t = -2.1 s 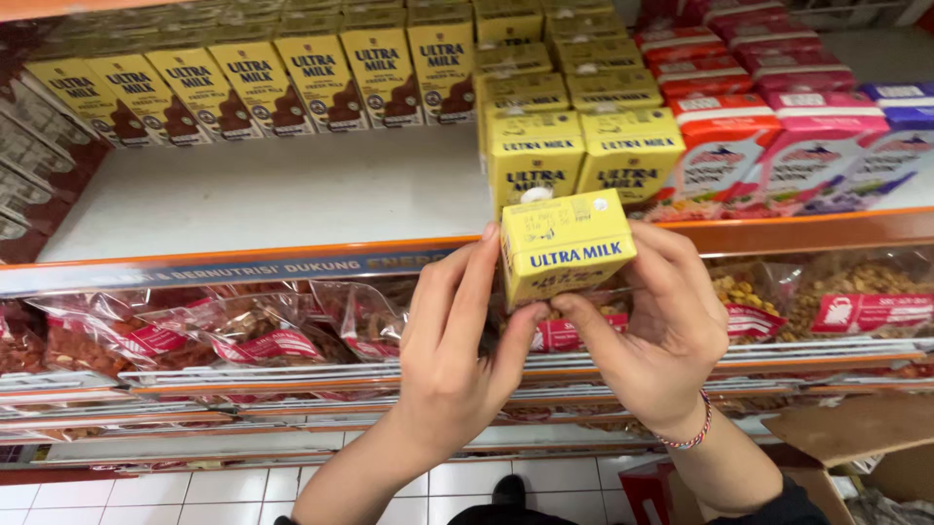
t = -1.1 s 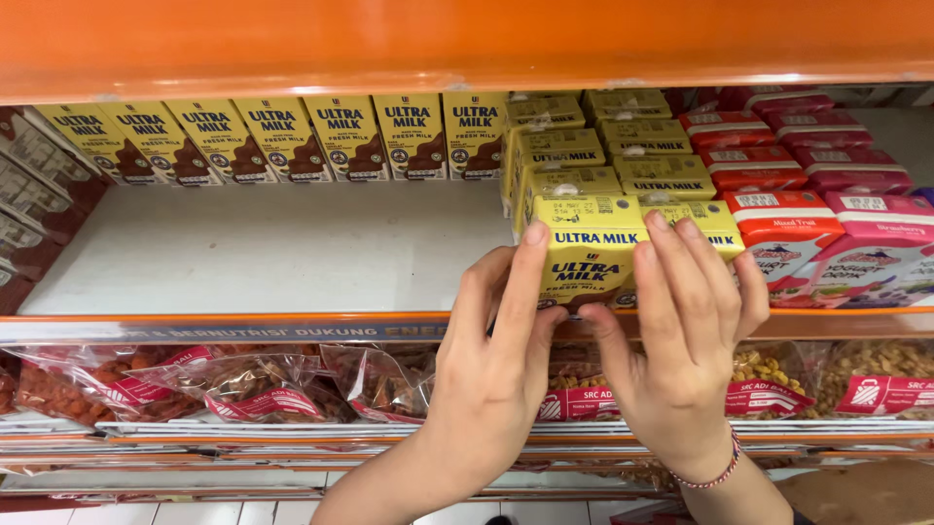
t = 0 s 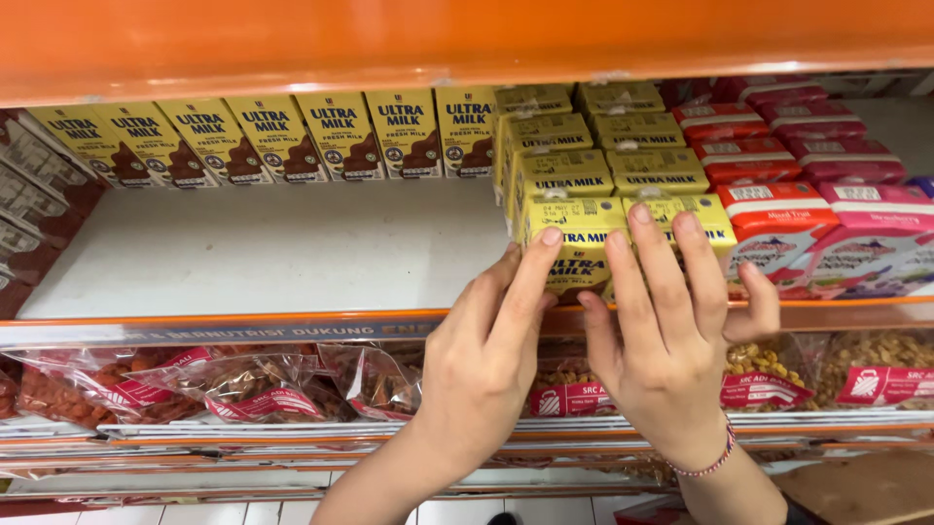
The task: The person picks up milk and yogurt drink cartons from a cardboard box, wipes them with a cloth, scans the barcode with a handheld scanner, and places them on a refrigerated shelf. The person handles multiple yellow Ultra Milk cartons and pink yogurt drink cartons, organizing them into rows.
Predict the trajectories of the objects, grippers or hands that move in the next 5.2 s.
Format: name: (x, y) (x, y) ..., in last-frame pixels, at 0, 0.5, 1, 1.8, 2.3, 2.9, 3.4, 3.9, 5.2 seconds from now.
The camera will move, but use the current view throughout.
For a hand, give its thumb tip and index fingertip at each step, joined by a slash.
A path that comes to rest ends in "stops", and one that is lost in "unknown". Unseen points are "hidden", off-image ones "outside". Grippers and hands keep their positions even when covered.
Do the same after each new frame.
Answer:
yellow Ultra Milk carton: hidden hidden hidden hidden hidden outside outside (667, 460) (501, 256)
left hand: (539, 292)/(548, 231) (545, 323)/(512, 284) outside outside outside outside outside (619, 518)/(622, 463) (490, 326)/(436, 262)
right hand: (594, 286)/(617, 239) (621, 322)/(640, 281) outside outside outside outside outside outside/(709, 413) (567, 296)/(601, 252)

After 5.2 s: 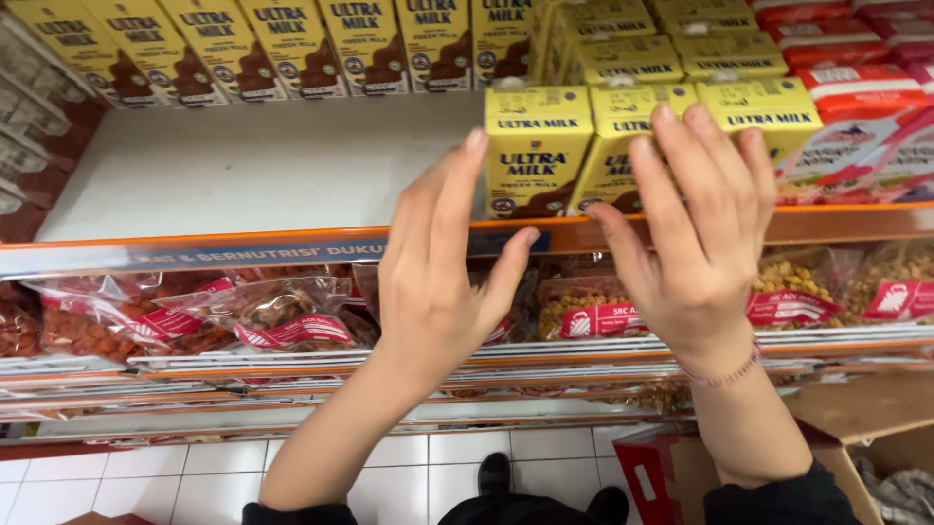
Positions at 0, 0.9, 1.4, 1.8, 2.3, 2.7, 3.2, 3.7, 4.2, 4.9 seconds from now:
left hand: (520, 232)/(470, 153) outside outside outside outside outside outside outside outside outside
right hand: (597, 201)/(641, 146) outside outside outside outside outside outside outside outside outside

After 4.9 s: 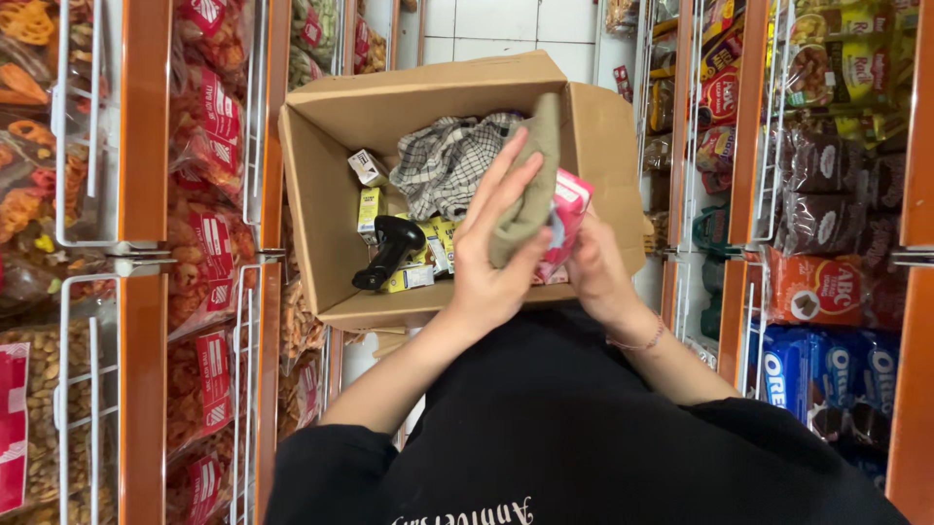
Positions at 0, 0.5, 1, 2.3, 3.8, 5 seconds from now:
pink strawberry yogurt drink carton: (563, 222) (628, 192) (588, 203) (601, 191) (519, 236) (567, 198)
olive green cloth: (530, 182) (479, 246) (466, 234) (519, 257) stops
checkered cloth: (450, 163) (450, 163) (450, 163) (472, 144) (478, 139) (467, 180)
left hand: (550, 225)/(536, 161) (491, 249)/(506, 214) (466, 236)/(487, 196) (461, 161)/(462, 130) (489, 143)/(484, 138) (518, 229)/(494, 191)
right hand: (592, 248)/(549, 205) (645, 193)/(596, 157) (652, 204)/(577, 180) (618, 187)/(626, 137) (520, 232)/(505, 206) (610, 216)/(557, 164)

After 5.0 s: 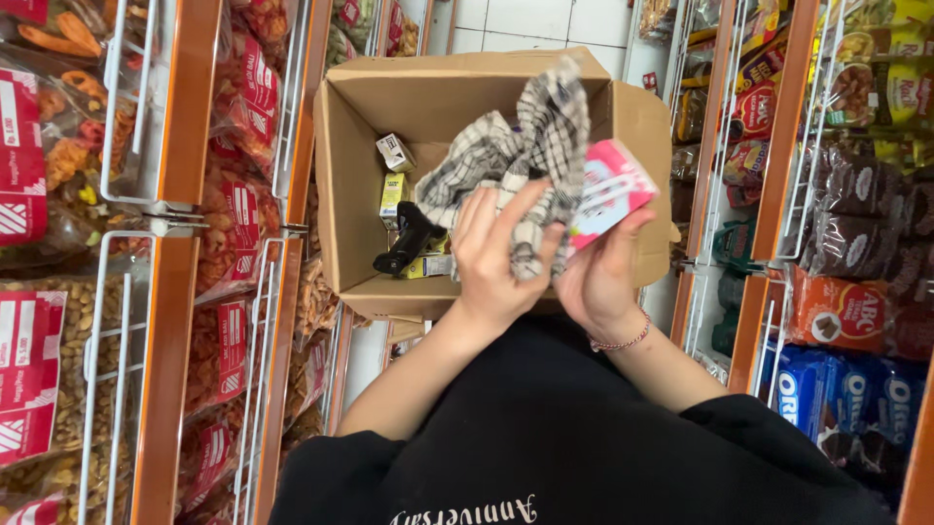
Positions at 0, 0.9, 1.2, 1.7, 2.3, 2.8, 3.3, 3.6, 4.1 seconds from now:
pink strawberry yogurt drink carton: (606, 194) (611, 147) (539, 168) (554, 135) (550, 129) (513, 175) (329, 313) (163, 513) outside
checkered cloth: (518, 163) (500, 165) (478, 178) stops
black handheld barcode scanner: (409, 238) hidden hidden (416, 172) (481, 253) (396, 216) hidden hidden hidden
left hand: (558, 219)/(538, 179) (472, 175)/(460, 140) (420, 257)/(407, 208) (431, 239)/(400, 170) (476, 316)/(460, 251) (395, 239)/(392, 234) (340, 385)/(267, 327) outside outside
right hand: (650, 215)/(597, 159) (584, 153)/(654, 110) (519, 179)/(556, 127) (540, 138)/(562, 99) (535, 134)/(560, 87) (486, 188)/(508, 137) (373, 330)/(330, 247) (239, 492)/(158, 423) outside

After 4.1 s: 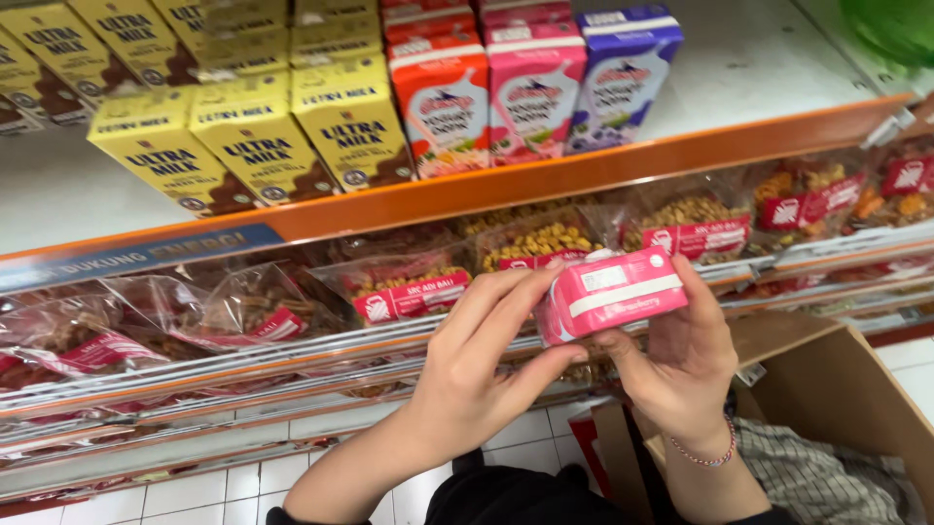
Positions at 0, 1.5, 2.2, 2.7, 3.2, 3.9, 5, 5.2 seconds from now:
pink strawberry yogurt drink carton: (610, 296) (564, 97) (546, 94) (548, 73) (544, 83) (545, 86) hidden hidden
left hand: (579, 357)/(554, 267) (532, 149)/(490, 65) (553, 152)/(525, 57) (542, 133)/(526, 42) (537, 133)/(522, 62) (509, 128)/(526, 63) (846, 441)/(871, 414) (809, 453)/(806, 440)
right hand: (604, 334)/(673, 254) (561, 154)/(628, 42) (620, 119)/(676, 43) (635, 115)/(684, 39) (625, 120)/(676, 32) (620, 116)/(687, 27) outside outside

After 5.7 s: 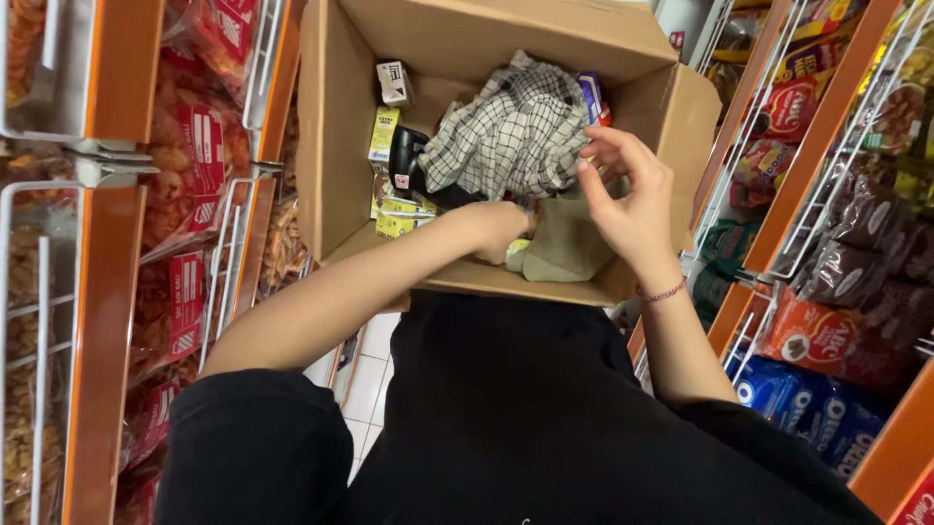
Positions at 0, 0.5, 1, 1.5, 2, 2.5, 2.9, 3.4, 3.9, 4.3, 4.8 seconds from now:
olive green cloth: (566, 242) (566, 242) (566, 242) (590, 219) (614, 189) (600, 207) (473, 245) (533, 243) (535, 193) (509, 191) (603, 197)
yellow Ultra Milk carton: (517, 255) (505, 245) (526, 206) (707, 213) (667, 200) (647, 204) (623, 210) (608, 182) (587, 210) (574, 239) (679, 205)
left hand: (494, 254)/(529, 236) (495, 247)/(510, 233) (478, 191)/(504, 181) (560, 268)/(550, 245) (585, 272)/(575, 269) (591, 290)/(619, 220) (457, 260)/(466, 194) (515, 294)/(548, 276) (529, 260)/(551, 223) (484, 224)/(501, 150) (575, 260)/(624, 215)
right hand: (584, 161)/(589, 131) (577, 171)/(581, 140) (592, 220)/(554, 143) (789, 196)/(708, 144) (713, 173)/(670, 129) (636, 268)/(583, 173) (720, 181)/(636, 104) (690, 166)/(633, 89) (607, 205)/(577, 163) (631, 201)/(601, 175) (718, 232)/(690, 148)

